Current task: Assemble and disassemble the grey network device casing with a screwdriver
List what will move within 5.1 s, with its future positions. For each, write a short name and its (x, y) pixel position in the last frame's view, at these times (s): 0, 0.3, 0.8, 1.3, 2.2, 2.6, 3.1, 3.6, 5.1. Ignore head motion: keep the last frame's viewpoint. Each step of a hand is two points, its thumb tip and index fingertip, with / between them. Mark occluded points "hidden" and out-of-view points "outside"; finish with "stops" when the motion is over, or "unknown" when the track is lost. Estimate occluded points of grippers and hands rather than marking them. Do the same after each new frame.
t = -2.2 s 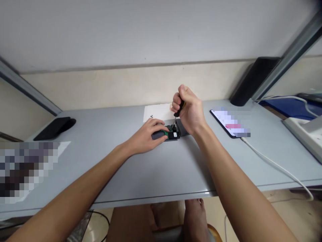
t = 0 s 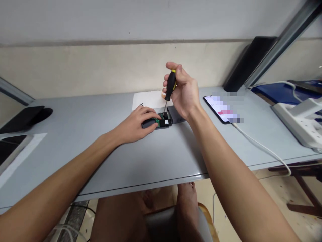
left hand: (157, 123)/(161, 122) (157, 123)/(161, 122) (157, 123)/(161, 122) (156, 123)/(161, 121) (156, 123)/(161, 121) (156, 123)/(161, 121) (156, 123)/(161, 122) (156, 123)/(161, 121) (155, 122)/(155, 117)
right hand: (177, 59)/(168, 67) (185, 43)/(174, 72) (185, 43)/(173, 71) (183, 50)/(175, 70) (178, 50)/(173, 73) (178, 46)/(167, 70) (181, 46)/(170, 72) (179, 45)/(169, 70) (173, 55)/(160, 68)

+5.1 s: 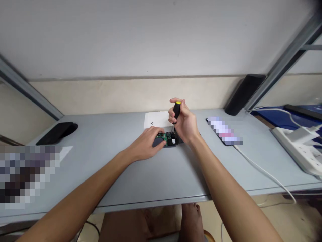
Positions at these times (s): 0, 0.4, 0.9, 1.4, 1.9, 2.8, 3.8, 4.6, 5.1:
left hand: (164, 141)/(164, 137) (158, 143)/(162, 135) (160, 139)/(162, 138) (162, 140)/(165, 138) (166, 145)/(167, 139) (166, 145)/(167, 141) (165, 143)/(168, 141) (165, 141)/(168, 141) (164, 140)/(164, 140)
right hand: (181, 94)/(171, 102) (184, 92)/(169, 104) (188, 92)/(170, 104) (187, 92)/(172, 104) (185, 91)/(172, 105) (188, 92)/(171, 106) (185, 91)/(170, 105) (183, 93)/(171, 104) (188, 93)/(177, 101)

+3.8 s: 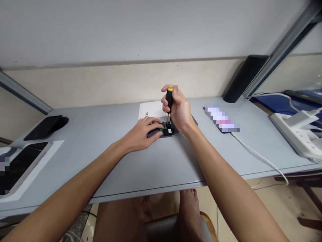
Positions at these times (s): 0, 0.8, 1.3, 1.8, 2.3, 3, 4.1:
black and yellow screwdriver: (169, 103) (169, 102) (171, 100) (158, 109) (172, 99) (180, 98) (188, 94)
left hand: (161, 132)/(164, 131) (160, 131)/(164, 131) (160, 129)/(159, 130) (153, 124)/(152, 127) (158, 130)/(156, 134) (157, 115)/(156, 118) (166, 135)/(166, 122)
right hand: (179, 73)/(164, 91) (177, 75)/(164, 90) (182, 75)/(171, 85) (163, 82)/(154, 97) (191, 74)/(174, 86) (204, 75)/(186, 84) (208, 70)/(191, 83)

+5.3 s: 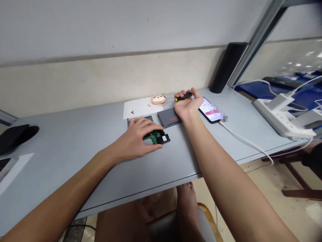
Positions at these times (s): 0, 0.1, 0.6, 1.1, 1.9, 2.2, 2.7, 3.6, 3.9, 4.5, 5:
black and yellow screwdriver: (180, 98) (181, 97) (177, 98) (176, 95) (165, 98) (167, 100) (169, 101) (169, 101) (169, 102) (179, 83) (173, 138)
left hand: (162, 145)/(164, 134) (161, 142)/(162, 132) (132, 113)/(135, 119) (145, 119)/(150, 120) (134, 121)/(139, 123) (133, 121)/(139, 124) (151, 133)/(154, 133) (132, 115)/(137, 117) (130, 117)/(137, 119) (130, 114)/(133, 111) (125, 115)/(131, 116)
right hand: (191, 87)/(191, 92) (190, 87)/(191, 93) (184, 91)/(186, 93) (180, 84)/(187, 86) (165, 91)/(175, 93) (167, 95)/(176, 94) (171, 90)/(178, 94) (171, 96)/(178, 93) (171, 96)/(177, 92) (175, 78)/(181, 69) (159, 153)/(157, 141)

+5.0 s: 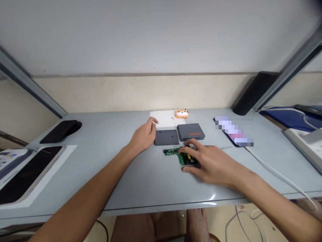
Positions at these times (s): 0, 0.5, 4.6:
black and yellow screwdriver: (197, 155) (183, 136) (189, 125)
green circuit board: (181, 155) (169, 135) (170, 136)
left hand: (154, 125)/(157, 127) (152, 138)/(150, 138) unknown
right hand: (183, 168)/(180, 155) (172, 141)/(169, 137) (186, 128)/(178, 120)

